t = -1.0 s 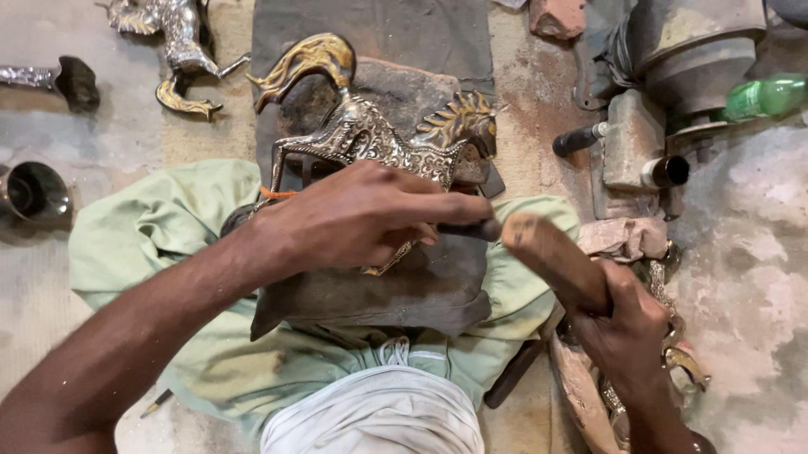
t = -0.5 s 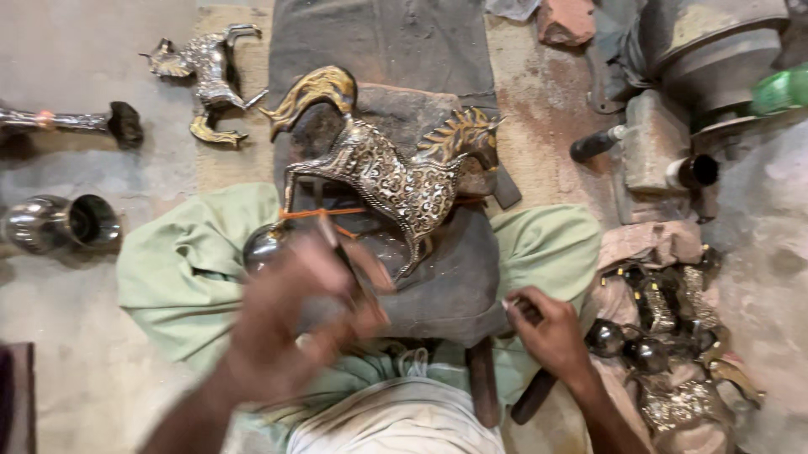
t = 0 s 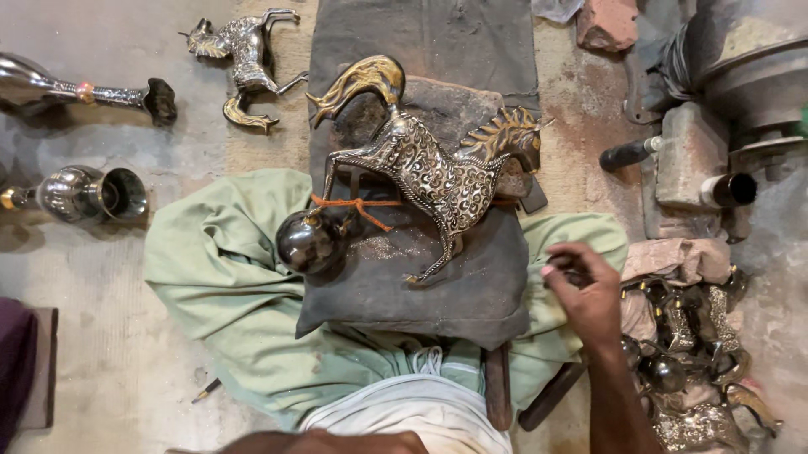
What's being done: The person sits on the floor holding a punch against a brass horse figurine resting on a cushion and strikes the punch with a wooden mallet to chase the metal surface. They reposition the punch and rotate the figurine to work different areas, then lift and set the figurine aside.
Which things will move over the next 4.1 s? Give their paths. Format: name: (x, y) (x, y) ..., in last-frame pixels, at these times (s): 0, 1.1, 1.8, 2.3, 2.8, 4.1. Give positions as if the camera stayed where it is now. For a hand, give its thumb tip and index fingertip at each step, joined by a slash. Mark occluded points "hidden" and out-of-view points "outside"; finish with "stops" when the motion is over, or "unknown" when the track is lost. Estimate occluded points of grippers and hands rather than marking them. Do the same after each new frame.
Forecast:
large engraved brass horse figurine on ball base: (427, 170) (427, 170) (427, 170) (429, 166) (411, 141) (284, 38)
dark metal punch: hidden (231, 137) (238, 253) (224, 225) (191, 226) (98, 190)
orange cord: (359, 204) (358, 198) (331, 250) (338, 275) (337, 269) (337, 269)
left hand: outside (258, 174)/(249, 124) (267, 278)/(289, 234) (249, 222)/(254, 223) (236, 230)/(213, 226) (126, 170)/(143, 184)
right hand: (544, 267)/(547, 250) (545, 54)/(545, 57) (553, 155)/(559, 120) (522, 145)/(525, 108) (550, 88)/(541, 67) outside

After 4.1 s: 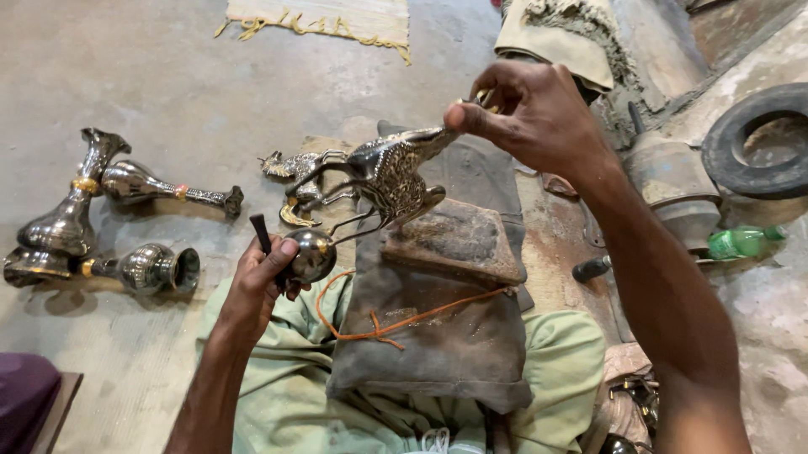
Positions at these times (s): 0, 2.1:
large engraved brass horse figurine on ball base: (385, 174) (339, 163)
dark metal punch: (268, 246) (329, 160)
left hand: (294, 234)/(287, 247) (333, 187)/(338, 169)

